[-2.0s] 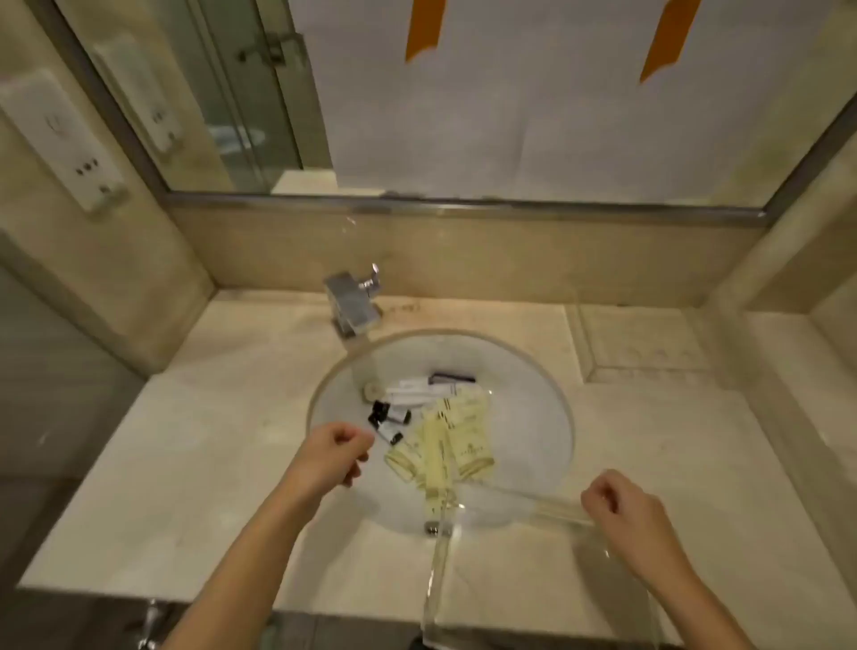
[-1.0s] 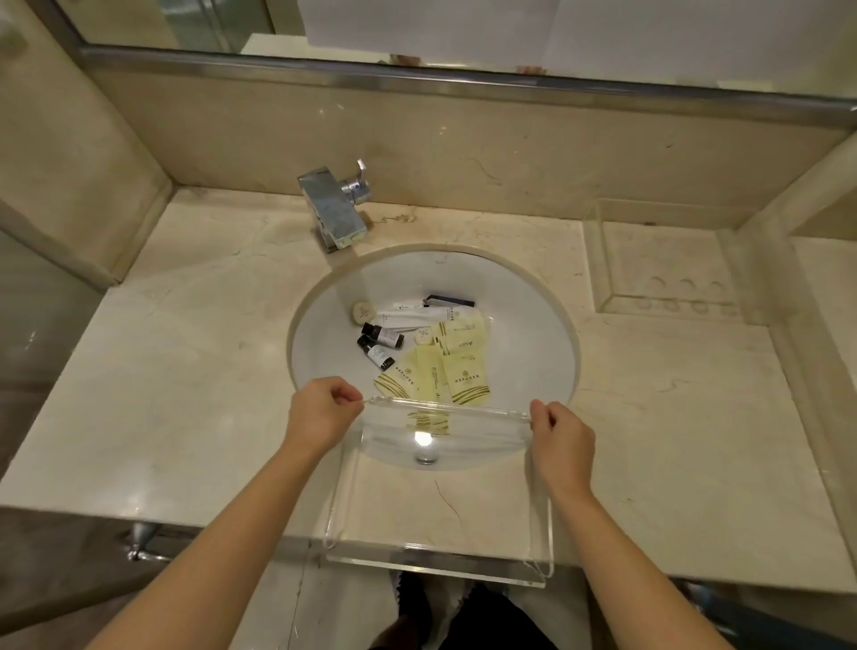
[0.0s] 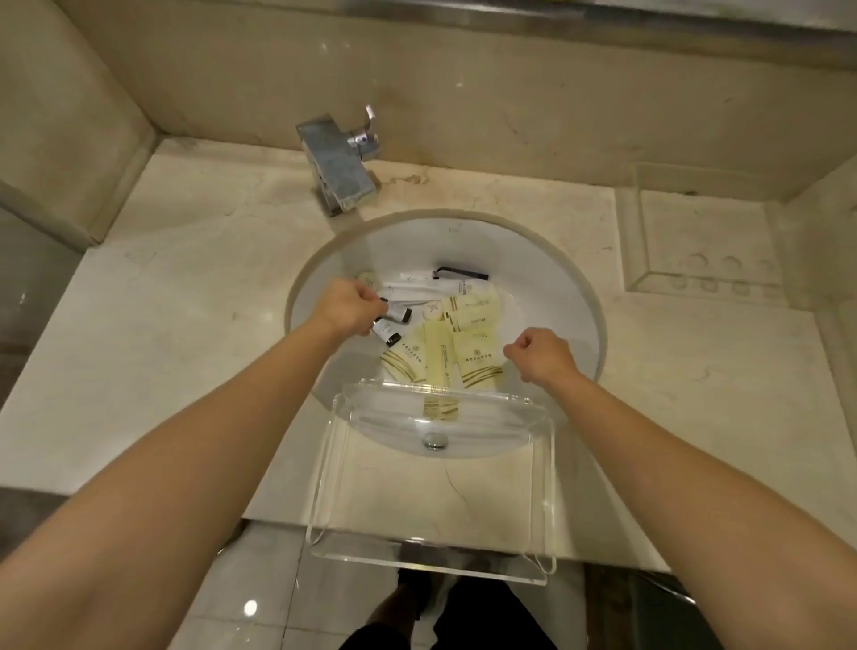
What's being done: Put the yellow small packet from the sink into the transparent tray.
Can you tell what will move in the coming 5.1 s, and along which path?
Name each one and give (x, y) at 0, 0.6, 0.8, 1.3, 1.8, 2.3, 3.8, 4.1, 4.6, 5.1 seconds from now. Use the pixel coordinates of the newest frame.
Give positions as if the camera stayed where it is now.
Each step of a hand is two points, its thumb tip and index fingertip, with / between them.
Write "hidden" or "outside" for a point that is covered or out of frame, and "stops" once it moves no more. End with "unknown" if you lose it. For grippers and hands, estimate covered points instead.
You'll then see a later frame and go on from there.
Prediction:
small square yellow packet: (404, 359) (404, 359) (414, 358) (410, 324) (385, 362) (378, 467) (382, 509) stops
small square yellow packet: (478, 357) (478, 357) (470, 356) (482, 321) (466, 338) (460, 441) (475, 517) stops
left hand: (381, 307)/(380, 309) (410, 354)/(397, 352) (414, 364)/(398, 340) (397, 329)/(391, 328) (376, 343)/(385, 338) (380, 433)/(388, 425) (405, 348)/(392, 344) (384, 321)/(383, 333) (405, 350)/(403, 359) (424, 360)/(416, 326)
right hand: (507, 347)/(512, 355) (467, 359)/(494, 345) (463, 359)/(492, 345) (479, 323)/(487, 309) (475, 328)/(490, 290) (475, 419)/(485, 405) (486, 376)/(491, 383) (497, 343)/(497, 342) (475, 340)/(477, 321) (472, 323)/(473, 317)

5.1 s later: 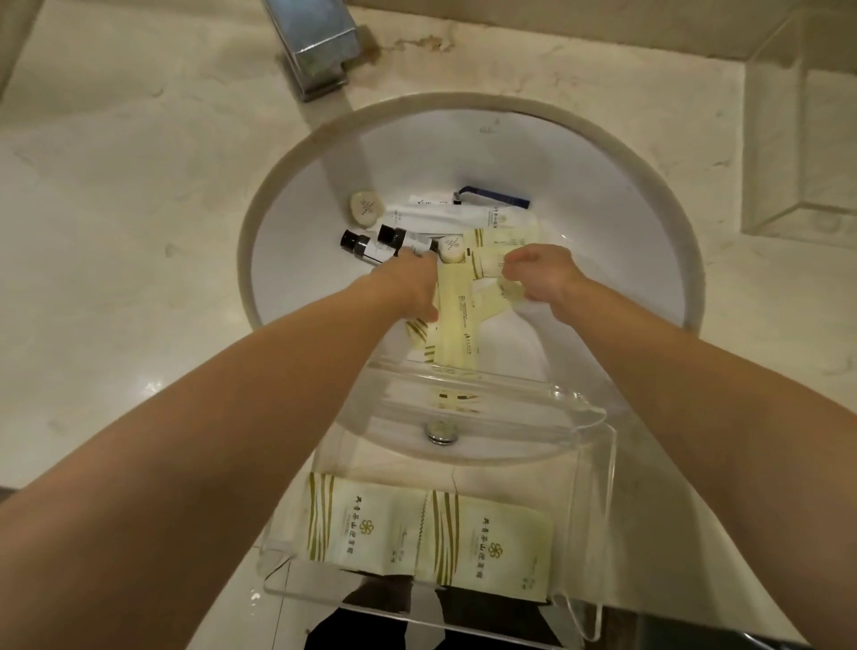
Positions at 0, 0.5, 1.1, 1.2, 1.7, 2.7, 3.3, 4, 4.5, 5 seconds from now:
small square yellow packet: (428, 306) (422, 322) (416, 286) (415, 283) (369, 244) (319, 494) (353, 543) (367, 543) (361, 538) (361, 538)
small square yellow packet: (498, 252) (507, 260) (519, 277) (509, 262) (518, 248) (494, 437) (493, 541) (477, 552) (491, 554) (491, 554)
left hand: (435, 315)/(427, 269) (429, 337)/(411, 313) (395, 255)/(392, 239) (388, 257)/(386, 228) (381, 197)/(388, 194) (366, 446)/(382, 452) (396, 512)/(411, 475) (370, 515)/(387, 482) (399, 399)/(396, 387) (424, 301)/(413, 302)
right hand: (501, 268)/(503, 259) (520, 283)/(522, 289) (549, 262)/(556, 254) (542, 257)/(558, 226) (539, 247)/(541, 228) (501, 475)/(502, 415) (504, 552)/(496, 451) (462, 560)/(484, 487) (488, 450)/(500, 436) (516, 348)/(519, 351)

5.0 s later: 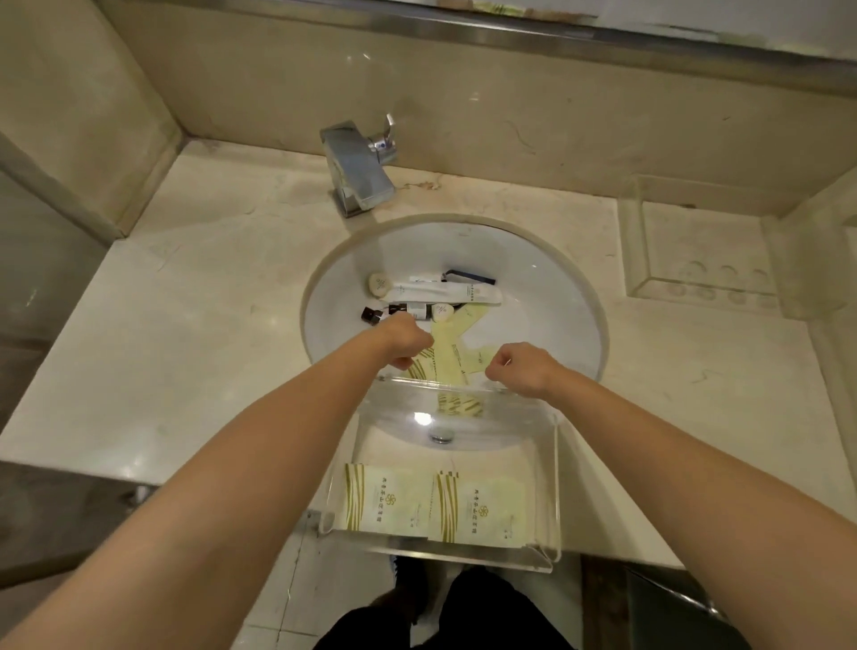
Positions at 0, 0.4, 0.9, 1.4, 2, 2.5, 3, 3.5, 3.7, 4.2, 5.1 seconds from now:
long yellow packet: (453, 365) (453, 365) (455, 356) (459, 302) (455, 335) (443, 397) (439, 436) (439, 448) (442, 430) stops
long yellow packet: hidden hidden hidden (461, 328) (478, 324) (446, 402) (439, 447) (437, 459) stops
left hand: (427, 341)/(419, 344) (431, 353)/(434, 362) (438, 353)/(451, 357) (447, 327)/(448, 319) (435, 348)/(450, 343) (391, 411)/(422, 393) (391, 423)/(405, 412) (380, 434)/(394, 420) (384, 405)/(391, 406) (387, 410)/(374, 382) (417, 329)/(392, 346)
right hand: (490, 370)/(493, 374) (470, 368)/(472, 374) (453, 360)/(454, 354) (454, 323)/(463, 305) (480, 309)/(470, 313) (507, 343)/(503, 331) (482, 445)/(480, 422) (488, 433)/(491, 447) (496, 415)/(497, 431) (494, 418)/(492, 410) (518, 368)/(516, 366)

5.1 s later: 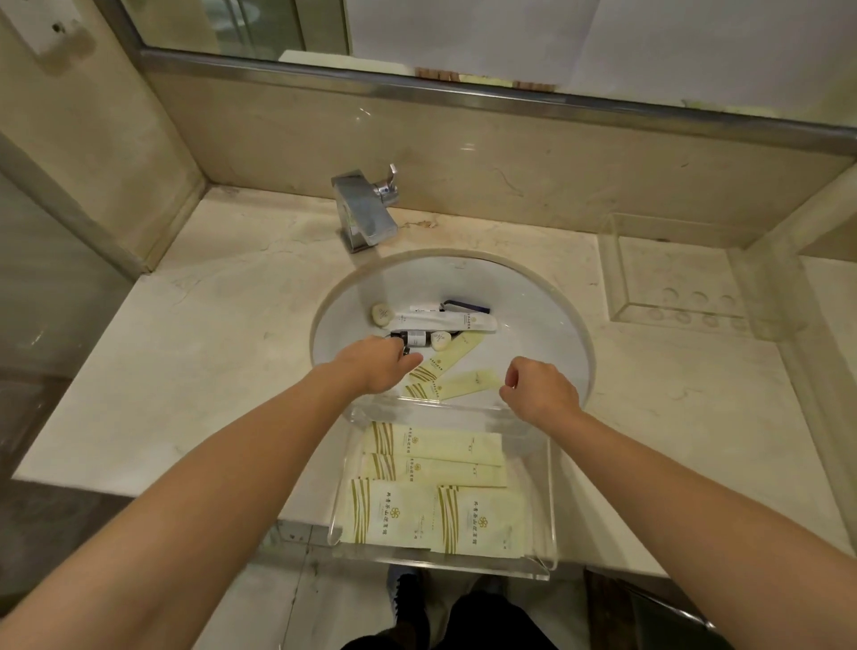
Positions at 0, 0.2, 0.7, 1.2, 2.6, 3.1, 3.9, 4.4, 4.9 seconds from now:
long yellow packet: (447, 355) (447, 355) (447, 355) (455, 351) (429, 353) (429, 411) (438, 464) (431, 473) (431, 473)
long yellow packet: (454, 386) (454, 386) (454, 386) (449, 386) (455, 331) (467, 356) (464, 420) (438, 442) (435, 442)
left hand: (418, 351)/(395, 367) (416, 353)/(398, 368) (427, 375)/(428, 370) (436, 372)/(425, 360) (383, 359)/(399, 350) (379, 401)/(388, 391) (371, 442)/(388, 410) (366, 432)/(373, 401) (370, 434)/(350, 397)
right hand: (511, 387)/(510, 385) (509, 389)/(509, 387) (485, 401)/(477, 386) (479, 382)/(479, 367) (502, 349)/(496, 345) (508, 365)/(500, 359) (506, 417)/(500, 415) (487, 437)/(479, 427) (497, 443)/(508, 434)

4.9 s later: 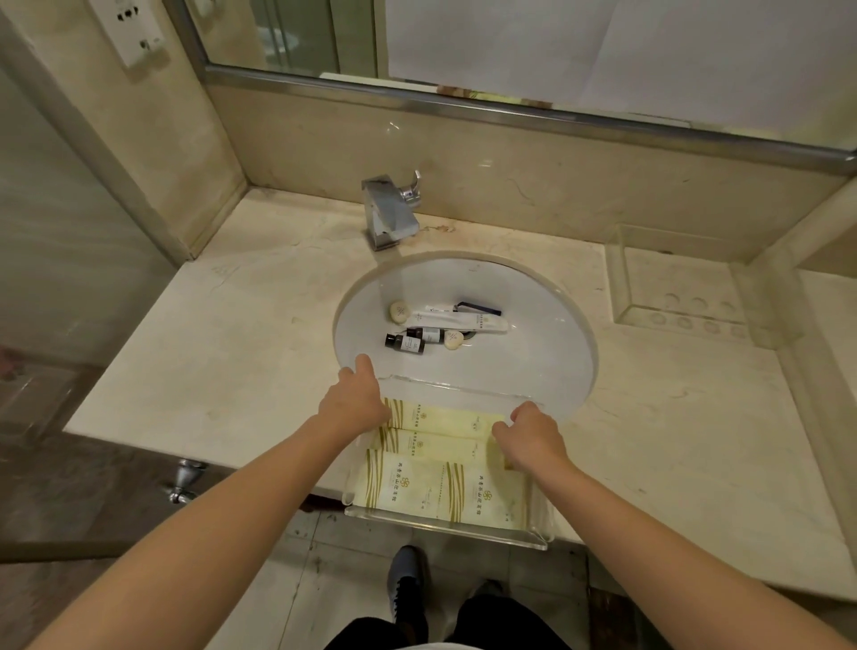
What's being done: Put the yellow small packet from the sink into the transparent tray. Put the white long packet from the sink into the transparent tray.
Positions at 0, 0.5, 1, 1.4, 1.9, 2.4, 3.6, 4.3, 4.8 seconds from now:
long white packet: (457, 320) (457, 320) (457, 320) (457, 320) (457, 320) (459, 328) (497, 299) (506, 354) (482, 389)
long white packet: hidden hidden hidden hidden hidden hidden (492, 284) (467, 332) (500, 399)
left hand: (385, 410)/(368, 376) (396, 425)/(376, 383) (410, 378)/(375, 348) (401, 319)/(392, 321) (426, 314)/(421, 313) (428, 332)/(423, 320) (469, 292)/(463, 280) (468, 356)/(484, 338) (469, 385)/(467, 395)
right hand: (502, 424)/(513, 418) (490, 428)/(501, 425) (502, 409)/(509, 409) (515, 366)/(515, 373) (493, 347)/(494, 328) (492, 336)/(491, 319) (484, 296)/(486, 299) (514, 316)/(498, 316) (474, 356)/(466, 358)

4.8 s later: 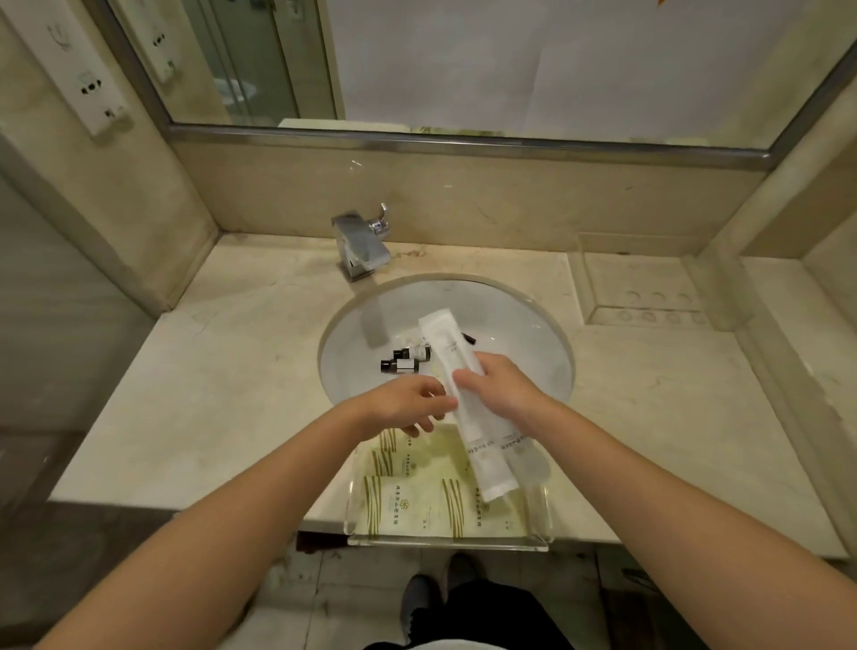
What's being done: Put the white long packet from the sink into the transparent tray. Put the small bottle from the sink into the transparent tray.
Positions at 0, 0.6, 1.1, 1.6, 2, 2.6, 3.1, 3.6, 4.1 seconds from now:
long white packet: (467, 402) (434, 439) (429, 454) (446, 459) (446, 459) (443, 464) stops
long white packet: (485, 409) (431, 433) (417, 429) (437, 423) (443, 432) stops
left hand: (455, 400)/(454, 409) (380, 442)/(390, 434) (382, 447)/(375, 440) (377, 402)/(361, 404) (389, 426)/(364, 394) (387, 411)/(365, 401) (390, 360)/(369, 380) (384, 359)/(367, 369) (391, 371)/(390, 362)
right hand: (456, 372)/(448, 374) (438, 439)/(452, 439) (441, 421)/(435, 406) (478, 417)/(475, 408) (507, 415)/(503, 407) (474, 460)/(489, 428) (488, 389)/(499, 389) (463, 365)/(465, 361) (423, 354)/(417, 345)

